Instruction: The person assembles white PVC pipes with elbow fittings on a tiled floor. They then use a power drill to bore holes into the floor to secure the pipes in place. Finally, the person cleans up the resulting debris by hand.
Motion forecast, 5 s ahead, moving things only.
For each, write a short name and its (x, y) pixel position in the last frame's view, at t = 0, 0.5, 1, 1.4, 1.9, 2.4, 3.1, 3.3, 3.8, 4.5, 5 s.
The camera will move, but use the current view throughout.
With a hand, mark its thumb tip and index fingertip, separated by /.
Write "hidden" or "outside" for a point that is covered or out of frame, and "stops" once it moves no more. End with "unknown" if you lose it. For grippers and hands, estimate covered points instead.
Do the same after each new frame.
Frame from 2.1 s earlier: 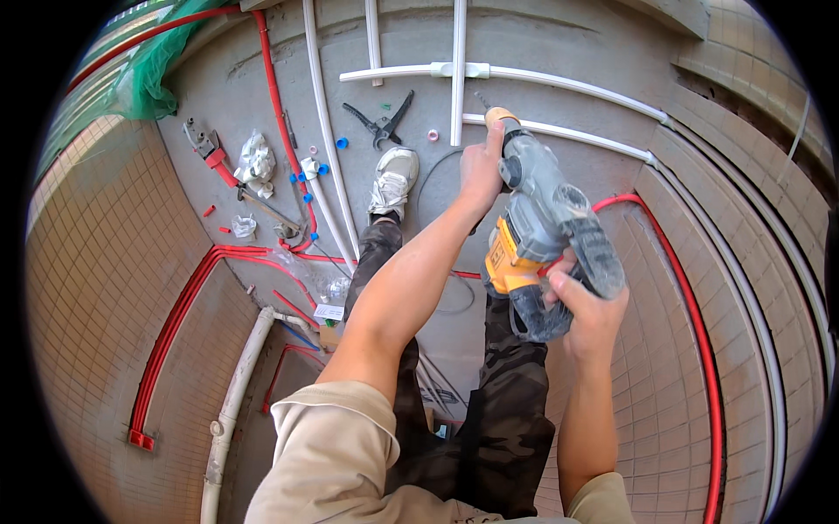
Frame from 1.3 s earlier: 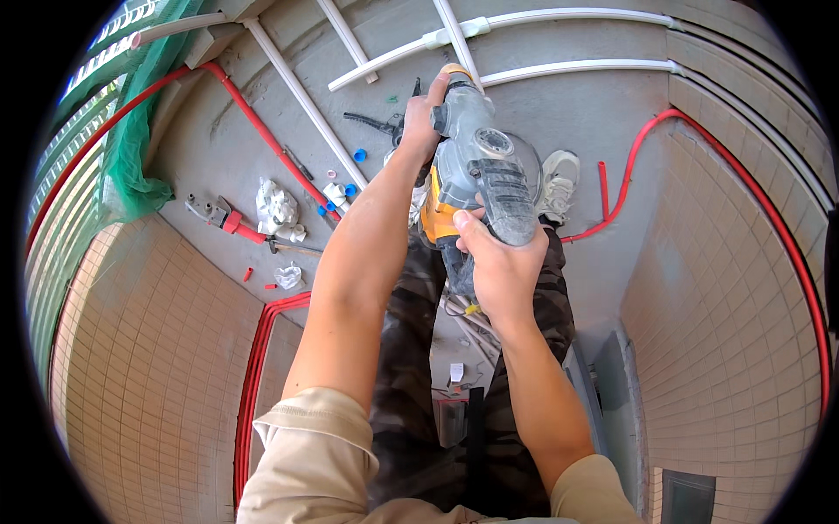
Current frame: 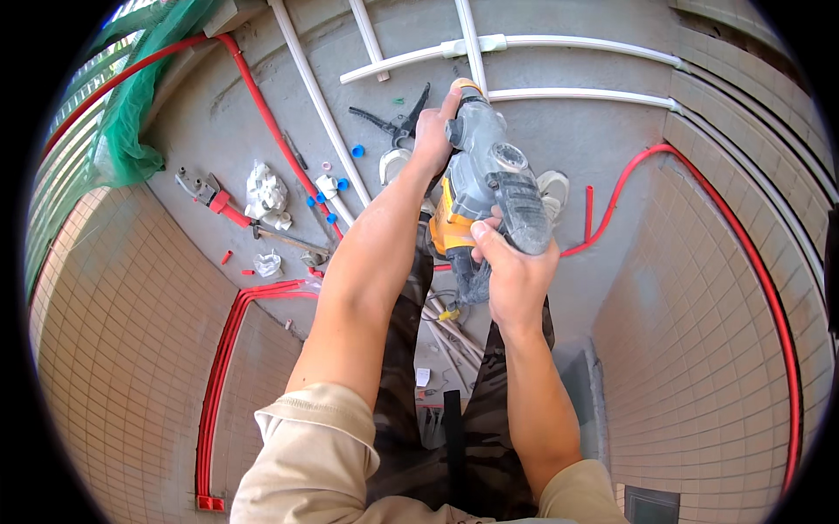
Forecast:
grey and yellow rotary hammer drill: (482, 183) (481, 164) (502, 216) (551, 193) (564, 152) (566, 138) (611, 131) (608, 121) (615, 120) (624, 123) (616, 114)
left hand: (456, 91)/(462, 126) (459, 81)/(461, 107) (467, 107)/(475, 142) (511, 87)/(512, 121) (507, 71)/(520, 95) (509, 66)/(517, 90) (530, 60)/(546, 96) (528, 53)/(551, 92) (543, 68)/(561, 98) (561, 82)/(567, 104) (556, 79)/(559, 97)
right hand: (479, 227)/(491, 212) (472, 195)/(485, 188) (506, 281)/(516, 270) (564, 245)/(576, 241) (582, 171)/(591, 168) (586, 149)/(597, 148) (658, 143)/(657, 134) (655, 135)/(657, 129) (670, 136)/(667, 127) (677, 139)/(675, 126) (670, 126)/(665, 113)

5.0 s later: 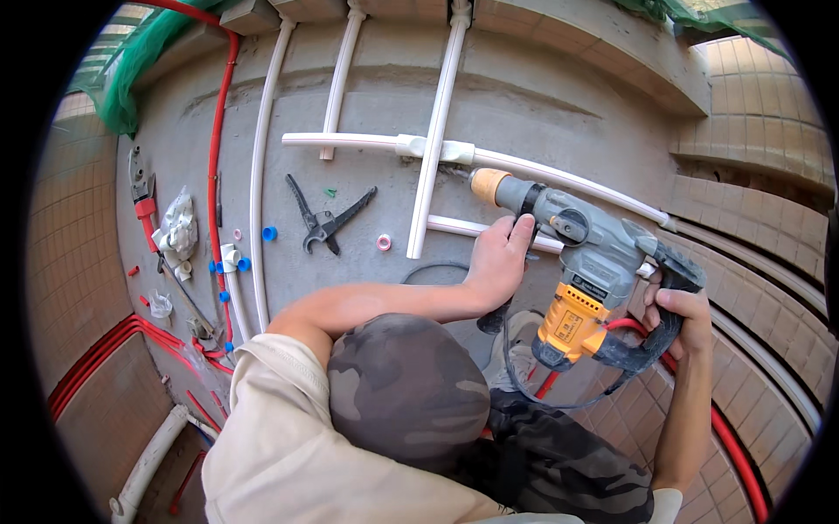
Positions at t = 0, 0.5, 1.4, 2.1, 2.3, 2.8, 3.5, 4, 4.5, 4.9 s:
grey and yellow rotary hammer drill: (594, 275) (584, 284) (647, 236) (596, 181) (583, 177) (597, 175) (602, 161) (584, 110) (644, 239) (625, 243)
left hand: (528, 218)/(525, 244) (522, 230)/(517, 249) (571, 215)/(556, 205) (550, 165)/(493, 164) (539, 164)/(480, 165) (531, 175)/(488, 174) (543, 165)/(505, 168) (529, 143)/(501, 150) (570, 220)/(533, 213) (556, 223)/(521, 214)
right hand: (664, 292)/(657, 276) (652, 311)/(648, 290) (796, 215)/(754, 207) (686, 115)/(684, 130) (673, 110)/(666, 129) (678, 83)/(690, 105) (675, 57)/(683, 79) (624, 0)/(639, 19) (767, 185)/(745, 191) (749, 217)/(724, 216)

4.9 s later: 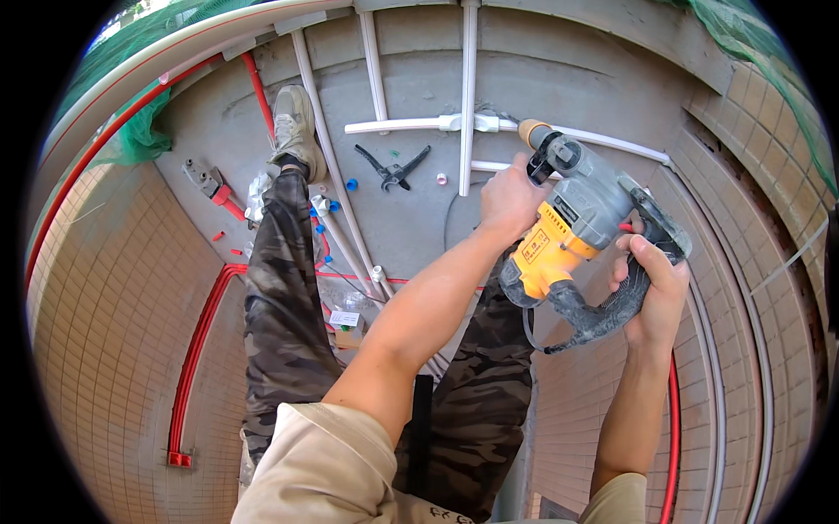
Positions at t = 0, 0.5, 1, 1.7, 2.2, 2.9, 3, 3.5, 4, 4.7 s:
grey and yellow rotary hammer drill: (578, 217) (567, 201) (577, 210) (550, 200) (544, 195) (593, 157) (590, 152) (589, 141) (595, 196) (504, 204)
left hand: (549, 184)/(527, 175) (543, 174)/(520, 159) (552, 177)/(523, 164) (517, 171)/(499, 155) (524, 165)/(499, 152) (549, 152)/(526, 138) (549, 149)/(524, 136) (550, 141)/(521, 132) (558, 171)/(530, 155) (499, 177)/(478, 168)
right hand: (642, 239)/(638, 224) (637, 221)/(630, 216) (646, 225)/(638, 213) (603, 221)/(603, 210) (601, 215)/(599, 212) (658, 147)/(653, 151) (656, 139)/(654, 145) (652, 121)/(649, 126) (666, 201)/(659, 200) (515, 231)/(528, 215)

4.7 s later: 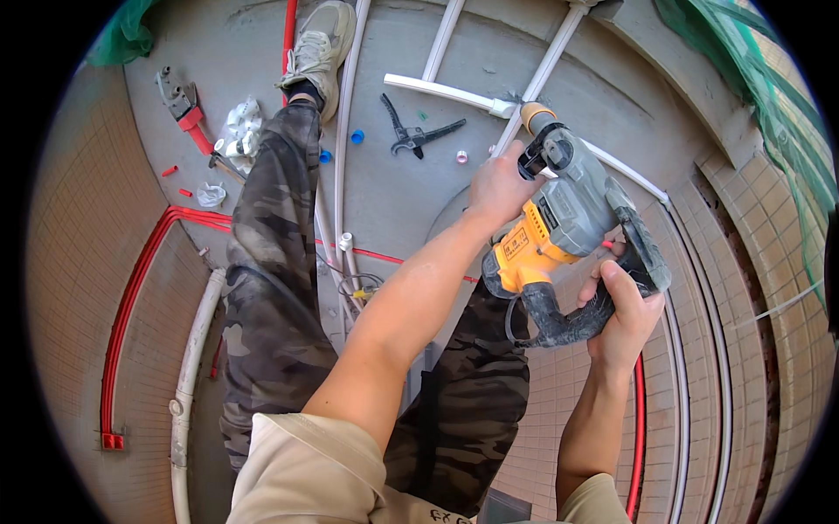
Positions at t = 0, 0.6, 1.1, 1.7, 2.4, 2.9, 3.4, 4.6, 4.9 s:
grey and yellow rotary hammer drill: (566, 217) (559, 178) (557, 155) (563, 206) (539, 185) (556, 238) (590, 262) (607, 205) (618, 199)
left hand: (544, 180)/(522, 163) (545, 148)/(523, 135) (539, 133)/(520, 118) (542, 175)/(520, 162) (527, 153)/(508, 140) (536, 194)/(513, 177) (567, 216)/(552, 193) (572, 181)/(558, 159) (576, 170)/(567, 149)
right hand: (613, 264)/(617, 248) (597, 184)/(600, 184) (594, 125)/(592, 135) (610, 248)/(619, 222) (579, 205)/(585, 198) (602, 298)/(611, 269) (637, 323)/(640, 301) (657, 238)/(650, 232) (665, 220)/(656, 217)

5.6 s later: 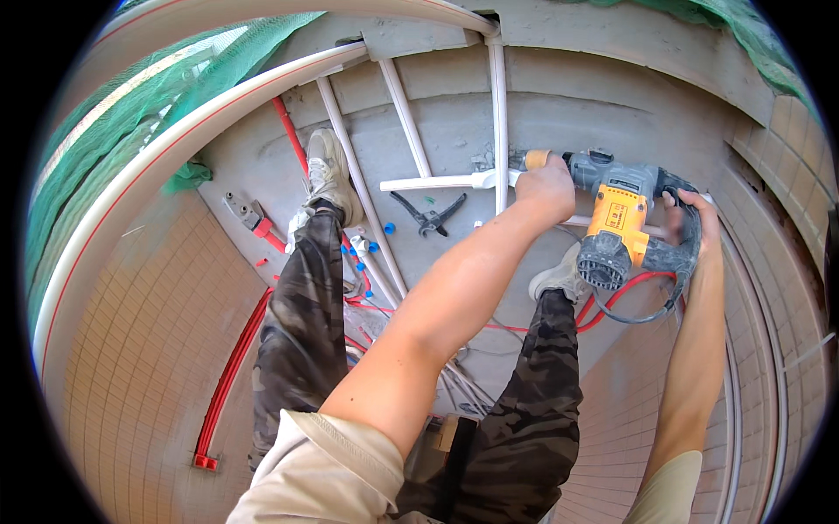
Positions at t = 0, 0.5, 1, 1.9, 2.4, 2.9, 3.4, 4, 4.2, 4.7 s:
grey and yellow rotary hammer drill: (623, 196) (615, 244) (609, 249) (599, 251) (568, 259) (603, 257) (626, 240) (622, 224) (616, 229) (608, 267)
left hand: (559, 195)/(550, 174) (545, 224)/(547, 200) (544, 227)/(547, 205) (535, 230)/(537, 206) (531, 230)/(522, 200) (553, 244)/(540, 214) (565, 222)/(561, 204) (559, 213)/(554, 192) (552, 214)/(547, 196) (552, 229)/(555, 213)
right hand: (680, 193)/(672, 195) (683, 261)/(673, 254) (673, 268)/(662, 261) (665, 267)/(656, 260) (614, 286)/(614, 284) (653, 270)/(651, 270) (681, 247)/(676, 249) (676, 227)/(672, 231) (674, 235)/(669, 237) (662, 294)/(655, 289)

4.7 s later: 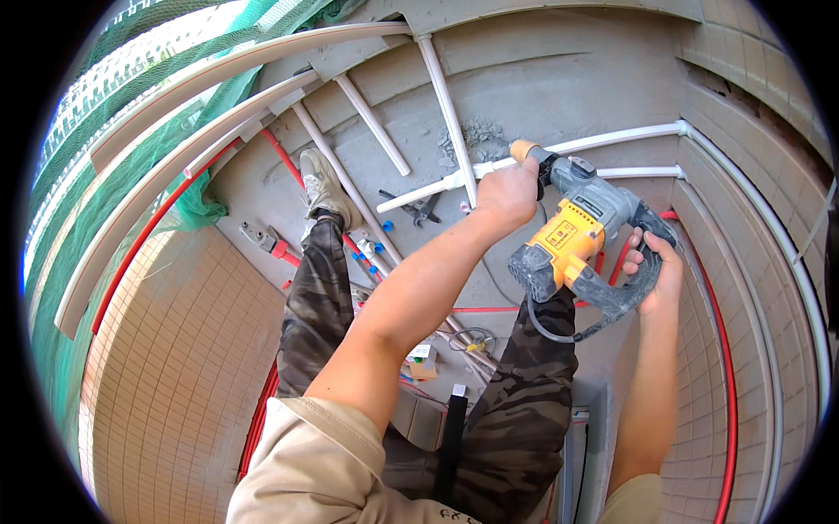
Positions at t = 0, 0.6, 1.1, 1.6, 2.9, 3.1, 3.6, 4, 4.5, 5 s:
grey and yellow rotary hammer drill: (585, 216) (570, 159) (571, 171) (562, 191) (596, 172) (570, 168) (554, 227) (585, 196) (590, 179) (583, 228)
left hand: (522, 192)/(523, 176) (512, 164)/(501, 150) (505, 178)/(497, 163) (500, 191)/(493, 171) (538, 171)/(526, 152) (515, 172)/(502, 154) (502, 210)/(501, 186) (523, 194)/(515, 173) (526, 184)/(514, 165) (515, 205)/(517, 180)
right hand: (647, 233)/(640, 230) (635, 135)/(634, 141) (629, 163)/(629, 167) (625, 182)/(623, 186) (659, 161)/(656, 168) (634, 153)/(633, 159) (612, 237)/(611, 232) (646, 188)/(642, 190) (645, 164)/(642, 166) (641, 249)/(635, 240)

